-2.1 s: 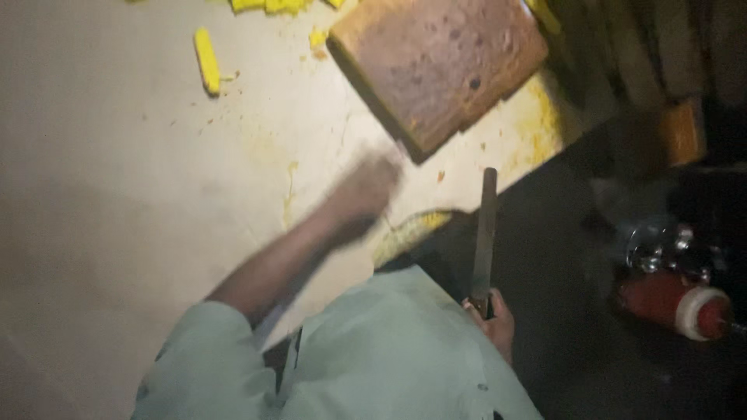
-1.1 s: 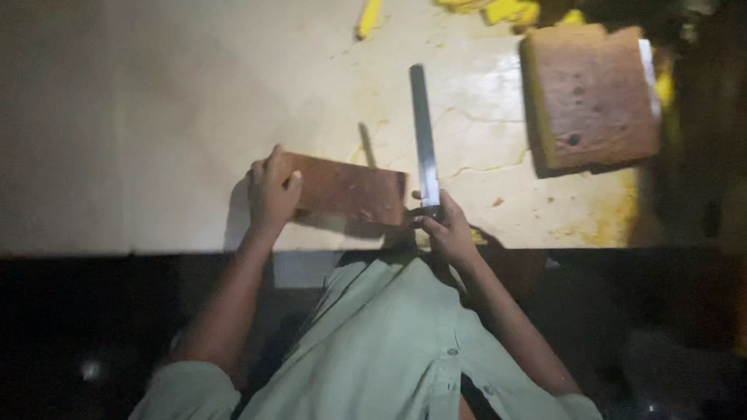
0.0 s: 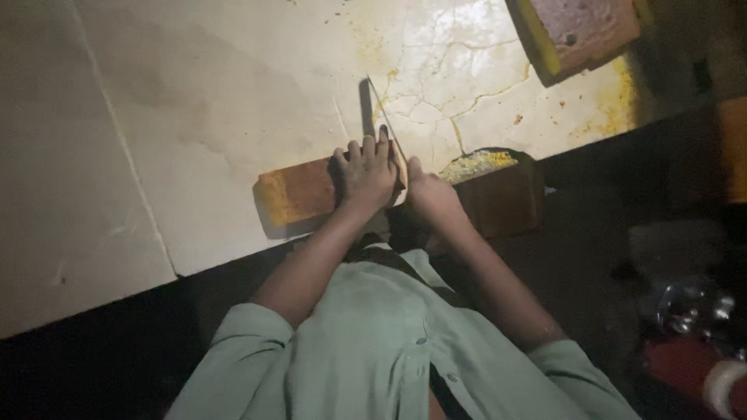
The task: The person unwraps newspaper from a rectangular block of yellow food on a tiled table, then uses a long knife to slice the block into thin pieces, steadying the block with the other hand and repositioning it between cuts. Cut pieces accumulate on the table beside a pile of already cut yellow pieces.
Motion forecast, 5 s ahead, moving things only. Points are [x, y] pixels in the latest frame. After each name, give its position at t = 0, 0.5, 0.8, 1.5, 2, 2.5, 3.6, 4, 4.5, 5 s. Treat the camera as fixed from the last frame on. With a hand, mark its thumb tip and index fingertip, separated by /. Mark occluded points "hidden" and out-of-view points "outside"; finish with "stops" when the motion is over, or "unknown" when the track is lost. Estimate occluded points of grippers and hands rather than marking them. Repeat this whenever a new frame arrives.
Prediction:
long knife: [390, 134] [402, 185] [415, 155] [372, 118] [396, 177] [409, 208] [378, 149] [401, 211] [354, 122] [373, 160]
left hand: [392, 162]/[380, 130] [392, 167]/[377, 132] [403, 189]/[400, 174] [378, 158]/[370, 128] [386, 164]/[370, 131] [381, 166]/[366, 132] [373, 165]/[357, 132] [372, 170]/[356, 137] [359, 167]/[348, 131] [365, 168]/[347, 135]
right hand: [411, 190]/[414, 168] [423, 245]/[423, 227] [421, 234]/[430, 212] [395, 196]/[401, 165] [427, 246]/[427, 208] [412, 270]/[423, 233] [402, 215]/[405, 188] [410, 273]/[418, 238] [373, 202]/[388, 185] [398, 236]/[401, 195]

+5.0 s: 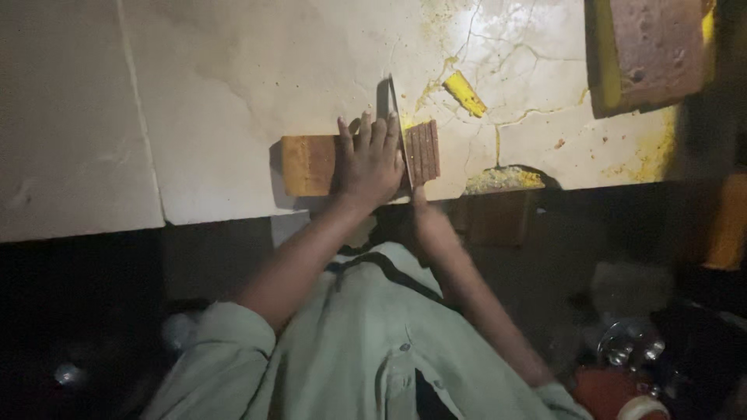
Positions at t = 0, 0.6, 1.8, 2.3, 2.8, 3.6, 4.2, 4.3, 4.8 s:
long knife: [404, 146] [402, 186] [404, 202] [376, 110] [383, 134] [364, 111] [363, 111] [359, 108] [364, 134]
left hand: [397, 154]/[388, 115] [393, 156]/[384, 117] [382, 156]/[372, 116] [370, 149]/[365, 118] [373, 148]/[363, 111] [359, 149]/[354, 112] [359, 147]/[351, 110] stops
right hand: [410, 231]/[423, 190] [414, 242]/[419, 226] [406, 261]/[416, 234] [385, 199]/[397, 173] [393, 189]/[393, 193] [362, 204]/[384, 166] [355, 192]/[371, 166] [362, 188]/[373, 182] [356, 212]/[372, 174]

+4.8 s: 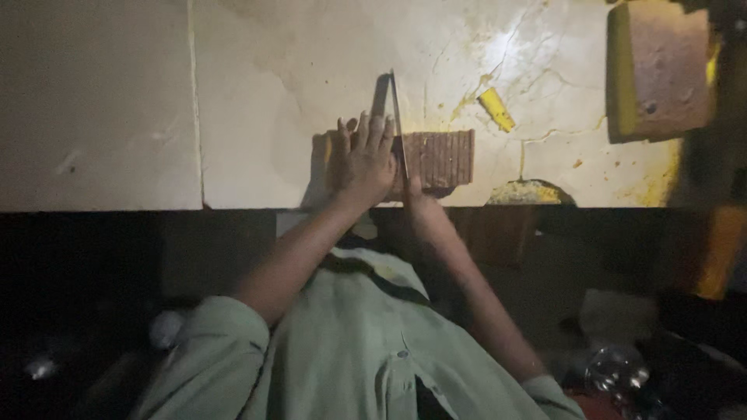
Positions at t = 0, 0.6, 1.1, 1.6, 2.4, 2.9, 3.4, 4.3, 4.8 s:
long knife: [402, 140] [395, 158] [396, 202] [383, 112] [382, 138] [381, 132] [378, 187] [365, 114] [363, 168]
left hand: [395, 154]/[388, 115] [388, 153]/[383, 115] [380, 149]/[374, 112] [372, 148]/[373, 115] [370, 156]/[369, 120] [370, 154]/[365, 115] [369, 158]/[361, 119] [356, 150]/[354, 113] [357, 153]/[348, 114]
right hand: [387, 213]/[405, 178] [396, 233]/[410, 196] [389, 266]/[402, 227] [385, 186]/[397, 175] [389, 203]/[393, 201] [370, 209]/[386, 178] [381, 259]/[395, 224] [362, 187]/[369, 185] [373, 213]/[371, 239]

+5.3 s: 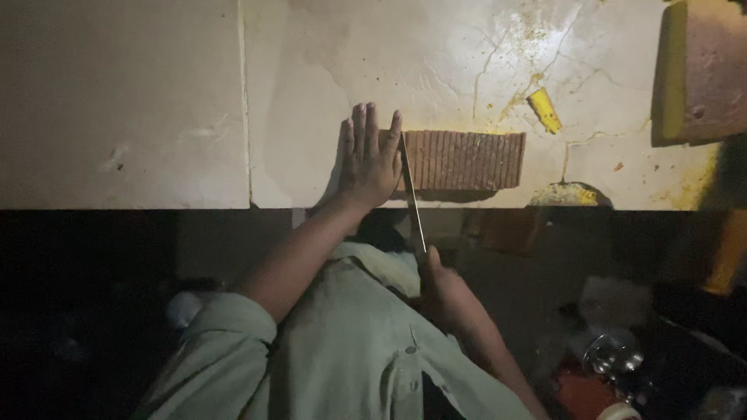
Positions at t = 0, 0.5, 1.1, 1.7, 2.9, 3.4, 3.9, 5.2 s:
long knife: [414, 204] [399, 127] [394, 103] [394, 126] [380, 155] [489, 143] [523, 82] outside
brown-crusted yellow cake block: [444, 161] [443, 156] [444, 153] [444, 156] [444, 158] [435, 150] [438, 153] outside
yellow cake end slice: hidden hidden hidden hidden hidden [354, 154] outside hidden
left hand: [398, 155]/[394, 114] [388, 147]/[387, 107] [386, 145]/[386, 101] [384, 144]/[373, 103] [373, 152]/[364, 115] [356, 150]/[344, 138] [387, 133]/[381, 95] outside
right hand: [405, 260]/[410, 251] [395, 219]/[411, 189] [386, 197]/[400, 174] [381, 202]/[393, 194] [386, 206]/[372, 238] [472, 229]/[482, 200] [504, 154]/[516, 143] [16, 124]/outside

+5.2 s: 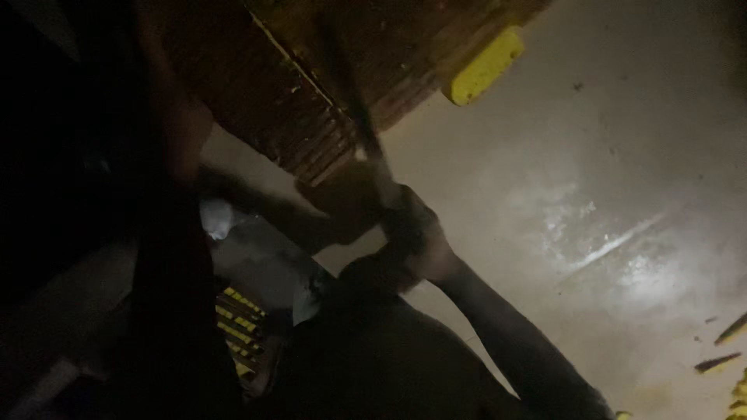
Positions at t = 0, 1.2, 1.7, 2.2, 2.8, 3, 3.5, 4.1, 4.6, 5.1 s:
long knife: [364, 131] outside outside outside outside outside [544, 418] outside [561, 413] [546, 396]
brown-crusted yellow cake block with dark spot: outside outside outside outside [556, 404] [560, 411] [536, 400] [531, 405] [532, 405] [528, 391]
left hand: [213, 47]/[155, 5] outside outside outside [546, 408]/[575, 395] outside outside outside outside [557, 417]/[584, 407]
right hand: [386, 228]/[382, 188] outside outside outside outside outside outside outside outside outside

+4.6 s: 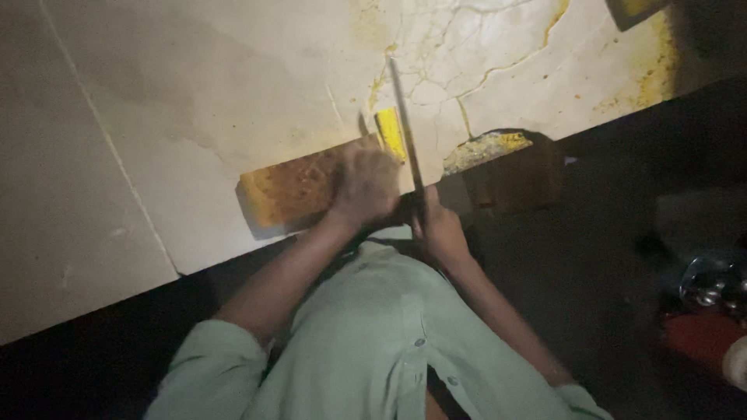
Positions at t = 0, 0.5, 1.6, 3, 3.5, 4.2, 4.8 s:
long knife: [409, 140] [387, 152] [382, 152] [373, 171] [371, 156] [443, 114] [358, 121]
left hand: [397, 180]/[395, 159] [372, 155]/[358, 119] [361, 173]/[348, 131] [367, 175]/[360, 133] [359, 168]/[339, 128] [350, 162]/[333, 128] [368, 161]/[350, 121]
right hand: [416, 220]/[425, 197] [417, 226]/[420, 195] [402, 213]/[410, 189] [394, 226]/[401, 194] [416, 198]/[413, 177] [454, 187]/[454, 173] [371, 205]/[383, 181]

